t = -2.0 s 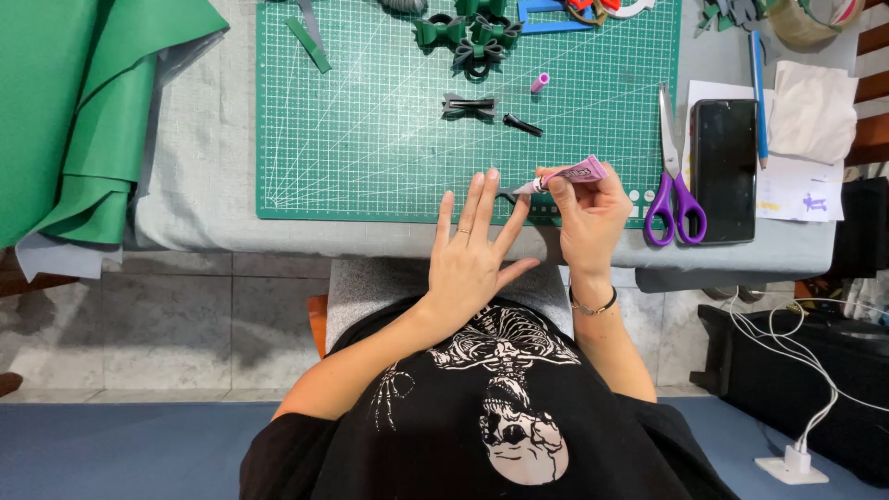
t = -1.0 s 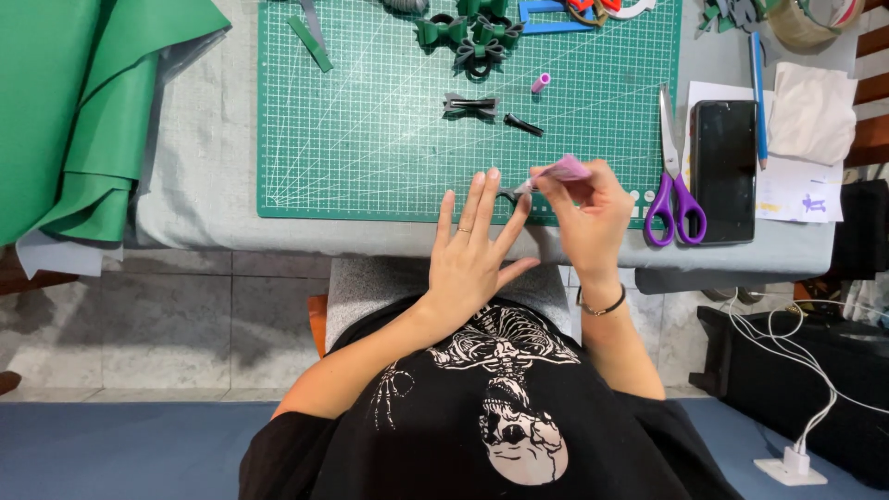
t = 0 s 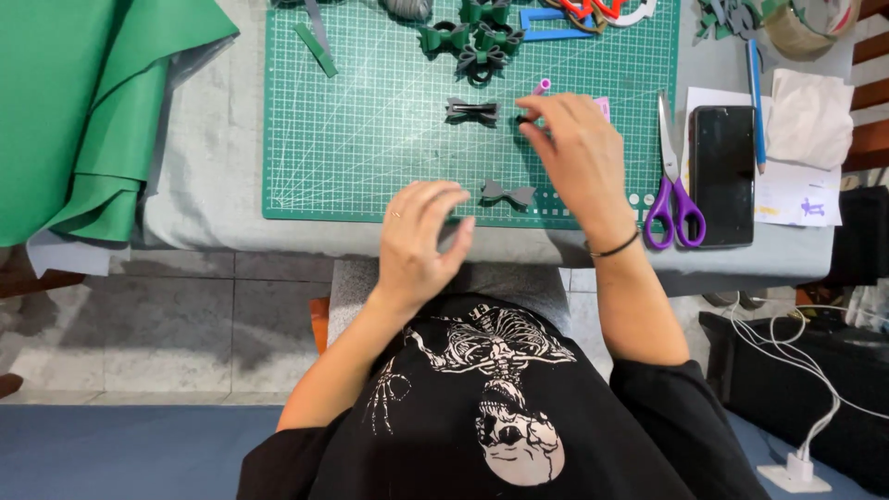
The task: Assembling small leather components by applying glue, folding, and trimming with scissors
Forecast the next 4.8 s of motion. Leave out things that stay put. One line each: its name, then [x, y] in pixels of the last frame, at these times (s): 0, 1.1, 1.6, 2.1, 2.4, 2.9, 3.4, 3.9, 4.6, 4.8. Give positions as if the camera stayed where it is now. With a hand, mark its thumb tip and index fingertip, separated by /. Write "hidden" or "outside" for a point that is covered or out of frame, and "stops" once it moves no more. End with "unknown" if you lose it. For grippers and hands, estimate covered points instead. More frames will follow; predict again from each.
black hair clip: [522, 122] [508, 190] stops
left hand: [474, 217]/[465, 193] [496, 197]/[498, 180] [493, 196]/[497, 186] [493, 191]/[497, 188] [497, 195]/[498, 191] [504, 210]/[508, 191] stops
right hand: [522, 126]/[522, 104] [522, 193]/[526, 187] [521, 193]/[521, 189] [521, 193]/[520, 192] [521, 192]/[519, 192] [518, 196]/[518, 190] [531, 194]/[538, 179] [514, 198]/[518, 192] stops

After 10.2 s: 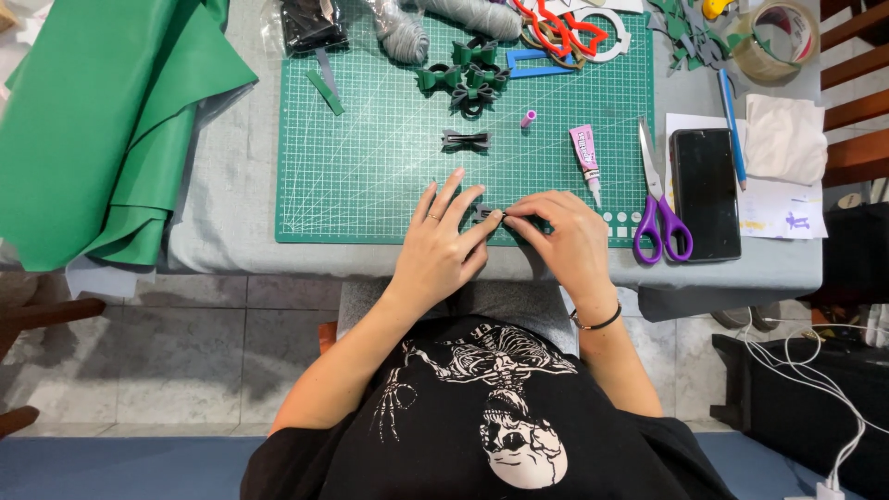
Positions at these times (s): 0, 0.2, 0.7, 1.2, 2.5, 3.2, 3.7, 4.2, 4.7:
grey leather bow: [489, 212] [489, 212] [489, 212] [489, 212] [489, 212] [494, 213] [507, 170] stops
black hair clip: [503, 214] [503, 213] [503, 213] [502, 213] [502, 212] [500, 211] [511, 168] stops
green and grey leather strip: [325, 92] [325, 92] [325, 92] [325, 92] [325, 92] [325, 92] [389, 130] [461, 173] [506, 208]
left hand: [483, 233]/[500, 215] [483, 233]/[500, 215] [483, 234]/[500, 215] [482, 233]/[501, 215] [480, 235]/[501, 215] [356, 127]/[359, 101] [319, 84]/[328, 100] [465, 162]/[459, 160] [509, 201]/[506, 199]
right hand: [508, 215]/[511, 214] [507, 216]/[511, 214] [507, 215]/[512, 213] [506, 215]/[511, 213] [506, 217]/[509, 214] [504, 212]/[505, 205] [516, 172]/[520, 163] [497, 216]/[503, 194] [503, 206]/[506, 200]

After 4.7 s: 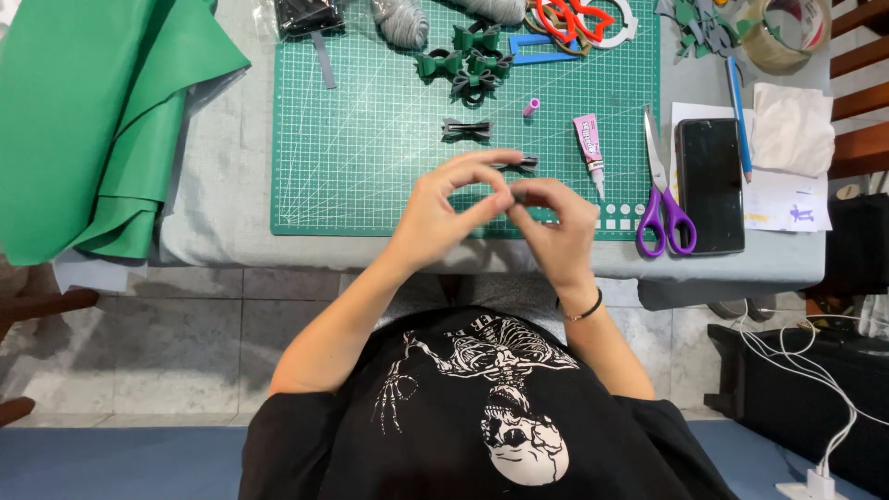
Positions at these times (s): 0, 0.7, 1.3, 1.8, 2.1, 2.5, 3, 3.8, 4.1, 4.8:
pink glue tube: [590, 150] [590, 150] [590, 150] [619, 139] [626, 168] [596, 167] [603, 176] [599, 188] stops
green and grey leather strip: [508, 199] [522, 205] [517, 223] [514, 218] [518, 219] [523, 224] [524, 226] [528, 232] stops
left hand: [512, 191]/[508, 190] [528, 209]/[526, 194] [519, 216]/[522, 210] [513, 206]/[515, 203] [518, 204]/[519, 203] [522, 211]/[523, 210] [524, 213]/[524, 212] [528, 215]/[528, 214] [529, 219]/[529, 217] [532, 222]/[531, 219]
right hand: [505, 197]/[509, 191] [576, 167]/[569, 161] [569, 160]/[592, 145] [602, 141]/[608, 144] [630, 168]/[634, 160] [609, 171]/[607, 150] [615, 177]/[604, 166] [609, 187]/[594, 186] stops

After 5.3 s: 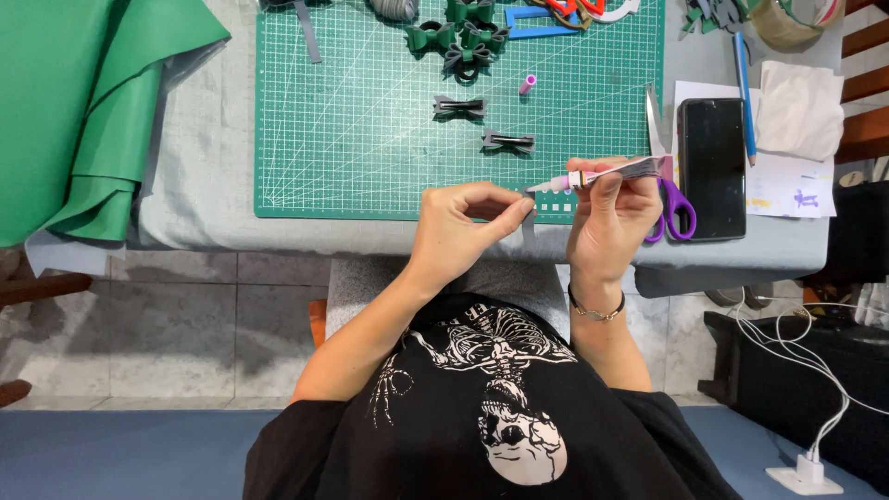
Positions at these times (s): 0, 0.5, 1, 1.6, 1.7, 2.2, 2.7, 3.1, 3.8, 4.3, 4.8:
pink glue tube: [603, 174] [602, 177] [604, 181] [600, 172] [600, 133] [570, 126] stops
green and grey leather strip: [528, 219] [528, 221] [526, 221] [520, 219] [514, 217] [460, 197] [442, 181] [414, 131] [449, 143] [447, 139] [472, 171]
grey leather bow with black clip: [458, 107] [458, 107] [458, 107] [458, 107] [458, 107] [458, 107] [458, 105] [470, 124] [484, 157] [490, 158] [505, 151]
left hand: [529, 206]/[530, 202] [530, 208]/[529, 204] [528, 209]/[528, 205] [522, 206]/[520, 202] [519, 205]/[518, 200] [455, 182]/[442, 192] [447, 184]/[435, 178] [437, 147]/[422, 119] [478, 165]/[456, 129] [464, 158]/[452, 129] [475, 175]/[467, 164]
right hand: [612, 174]/[596, 173] [614, 177]/[600, 174] [616, 182]/[604, 179] [589, 157]/[596, 164] [598, 131]/[603, 136] [543, 106]/[553, 86] [472, 113]/[478, 98] [487, 133]/[490, 113] [490, 179]/[497, 156] [501, 174]/[509, 162] [519, 170]/[527, 166]

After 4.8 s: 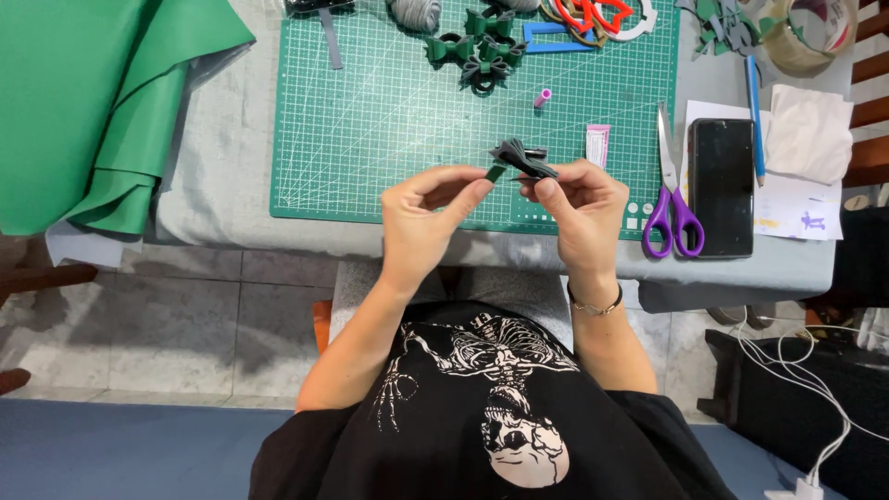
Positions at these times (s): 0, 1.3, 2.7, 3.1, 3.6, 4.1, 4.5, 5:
green and grey leather strip: [490, 179] [519, 178] stops
left hand: [493, 184]/[486, 173] [519, 183]/[512, 180] stops

